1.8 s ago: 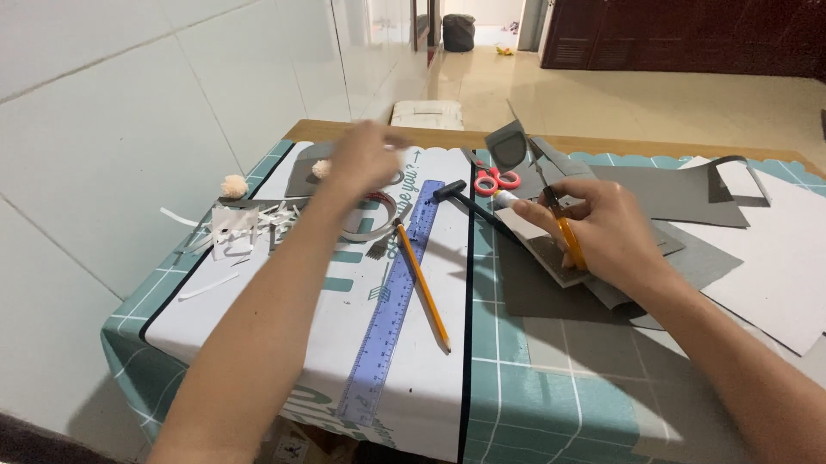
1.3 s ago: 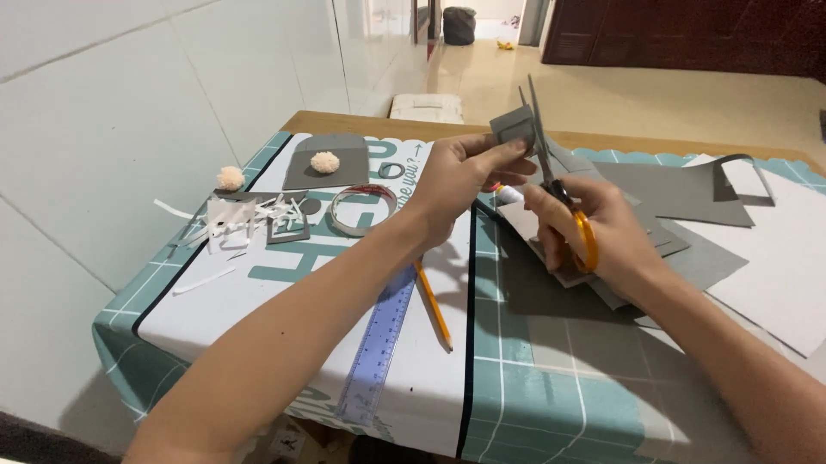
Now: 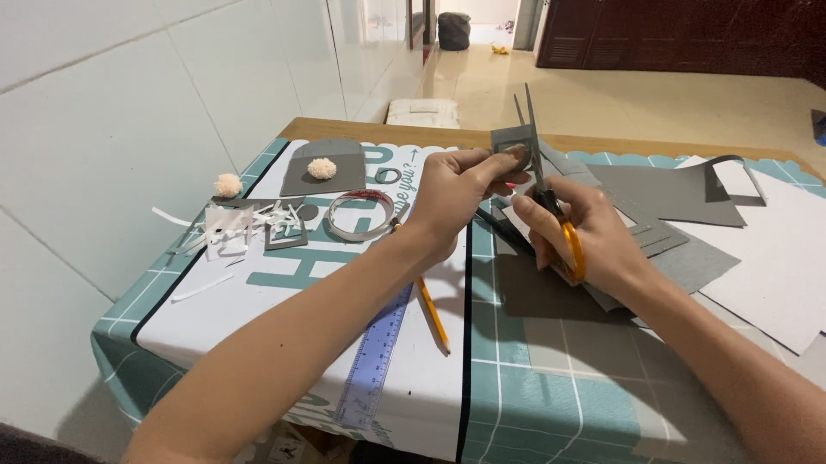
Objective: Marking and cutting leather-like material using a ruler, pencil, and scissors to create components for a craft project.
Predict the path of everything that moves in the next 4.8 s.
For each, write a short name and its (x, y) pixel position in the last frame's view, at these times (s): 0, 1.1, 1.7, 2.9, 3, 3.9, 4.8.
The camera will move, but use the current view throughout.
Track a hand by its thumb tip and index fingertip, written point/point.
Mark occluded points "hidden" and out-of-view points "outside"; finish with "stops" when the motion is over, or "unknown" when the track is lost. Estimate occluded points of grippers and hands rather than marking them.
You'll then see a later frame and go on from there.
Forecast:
small grey arch-shaped piece: (512, 146) (501, 132) (508, 130) (505, 131) (507, 134) (505, 136) (501, 138)
left hand: (521, 148)/(529, 160) (500, 131)/(507, 138) (508, 134)/(513, 141) (501, 131)/(507, 138) (506, 133)/(511, 141) stops

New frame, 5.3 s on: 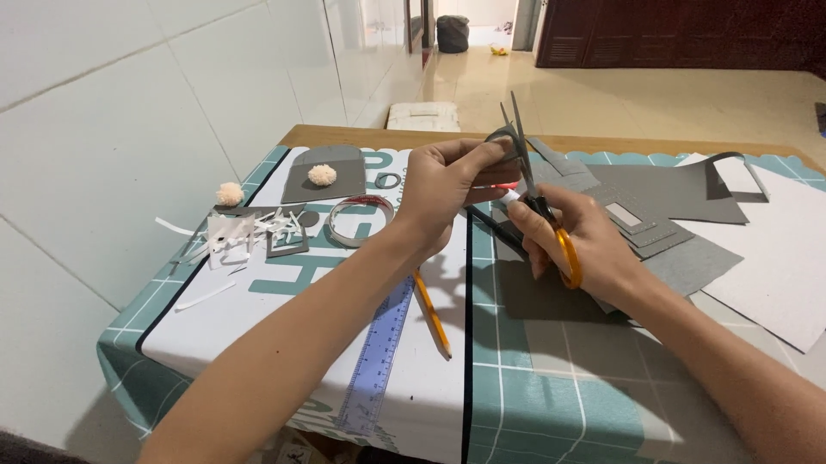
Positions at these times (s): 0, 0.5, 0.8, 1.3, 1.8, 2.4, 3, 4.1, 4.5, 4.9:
left hand: (509, 140)/(513, 145) (511, 139)/(513, 142) (509, 138)/(512, 139) (520, 150)/(525, 148) (517, 154)/(522, 151) (504, 153)/(511, 155) (498, 143)/(505, 146) (506, 152)/(510, 159) (511, 157)/(515, 152) (512, 160)/(520, 156)
right hand: (508, 200)/(509, 227) (507, 205)/(509, 225) (507, 211)/(513, 223) (512, 203)/(510, 220) (510, 208)/(515, 226) (507, 218)/(529, 234) (507, 223)/(530, 235) (508, 220)/(540, 240) (511, 215)/(521, 229) (513, 215)/(523, 230)

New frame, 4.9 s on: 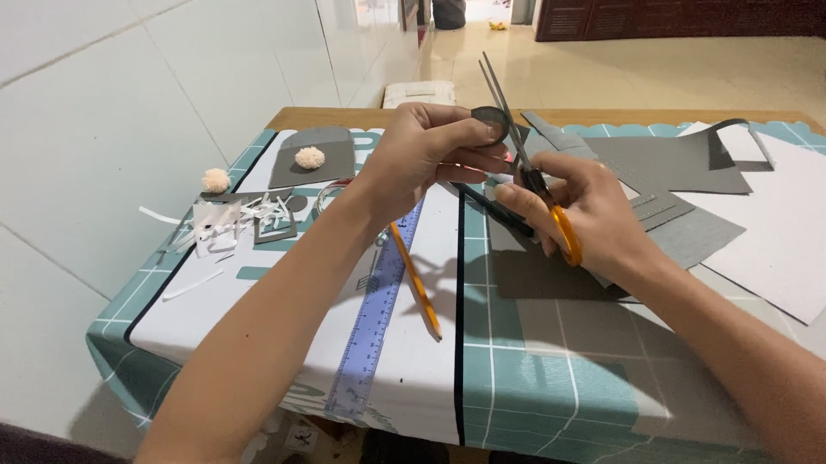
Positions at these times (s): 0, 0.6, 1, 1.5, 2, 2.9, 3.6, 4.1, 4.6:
small grey arch-shaped piece: (490, 124) (487, 115) (485, 109) (488, 115) (492, 119) (492, 112) (499, 125) (476, 108) (478, 107)
left hand: (497, 131)/(506, 127) (494, 124)/(501, 120) (493, 121)/(498, 117) (490, 124)/(498, 117) (498, 131)/(504, 118) (490, 111)/(496, 110) (495, 125)/(502, 123) (477, 102)/(483, 103) (480, 107)/(483, 96)

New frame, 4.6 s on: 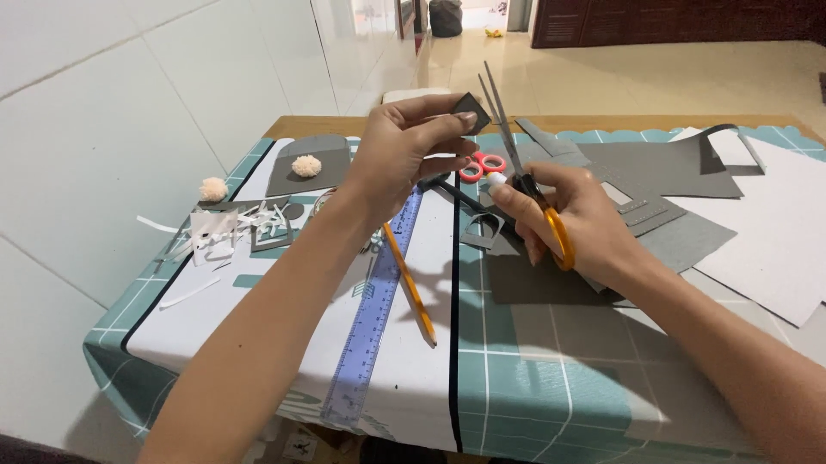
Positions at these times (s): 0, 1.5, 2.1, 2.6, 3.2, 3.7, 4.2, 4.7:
small grey arch-shaped piece: (471, 113) (492, 116) (492, 118) (492, 118) (490, 117) (490, 116) (486, 113) (482, 114)

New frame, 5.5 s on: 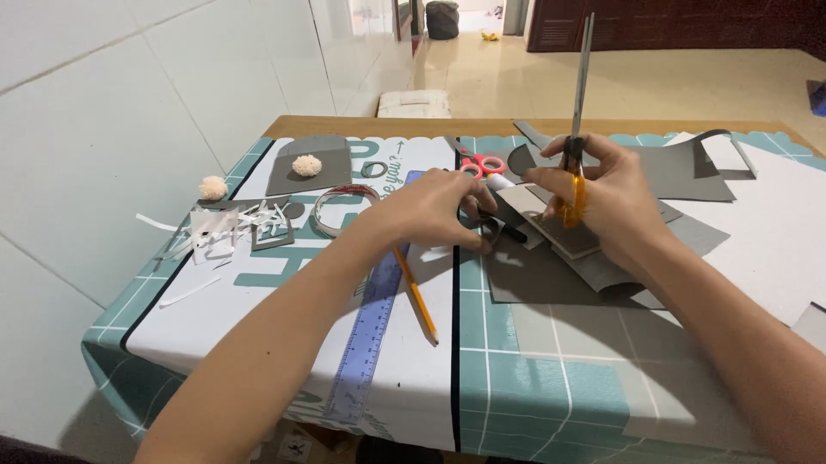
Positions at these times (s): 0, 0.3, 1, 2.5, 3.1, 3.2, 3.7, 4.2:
orange-handled scissors: (573, 148) (566, 154) (538, 174) (552, 159) (570, 150) (569, 152) (521, 183) (524, 180)
small grey arch-shaped piece: (523, 161) (518, 164) (498, 184) (502, 194) (507, 186) (500, 169) (496, 140) (498, 139)
grey hollow arch offcut: (485, 231) (481, 228) hidden (272, 229) stops
left hand: (487, 253)/(491, 206) (478, 243)/(493, 222) (334, 133)/(331, 125) (505, 210)/(512, 164) (502, 192)/(509, 164) (500, 172)/(504, 150) (497, 139)/(501, 136) (497, 135)/(499, 136)
right hand: (533, 178)/(543, 157) (526, 185)/(538, 165) (509, 206)/(512, 176) (514, 202)/(519, 175) (522, 178)/(528, 165) (521, 161)/(529, 165) (493, 188)/(494, 210) (490, 187)/(497, 206)

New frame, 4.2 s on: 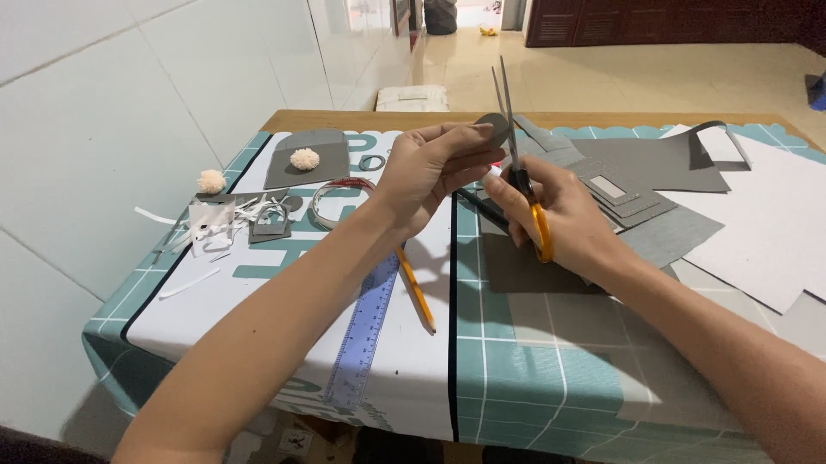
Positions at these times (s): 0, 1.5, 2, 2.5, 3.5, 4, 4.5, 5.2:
small grey arch-shaped piece: (492, 130) (475, 123) (470, 117) (476, 113) (485, 130) (480, 127) (470, 138) (458, 148)
left hand: (490, 126)/(493, 128) (472, 111)/(477, 113) (468, 107)/(474, 105) (475, 112)/(484, 111) (487, 128)/(493, 129) (485, 125)/(488, 130) (472, 136)/(476, 135) (461, 154)/(465, 146)
right hand: (484, 178)/(491, 198) (487, 193)/(500, 204) (486, 198)/(502, 202) (482, 188)/(497, 208) (487, 189)/(502, 209) (482, 191)/(500, 206) (478, 199)/(496, 210) (475, 203)/(495, 219)

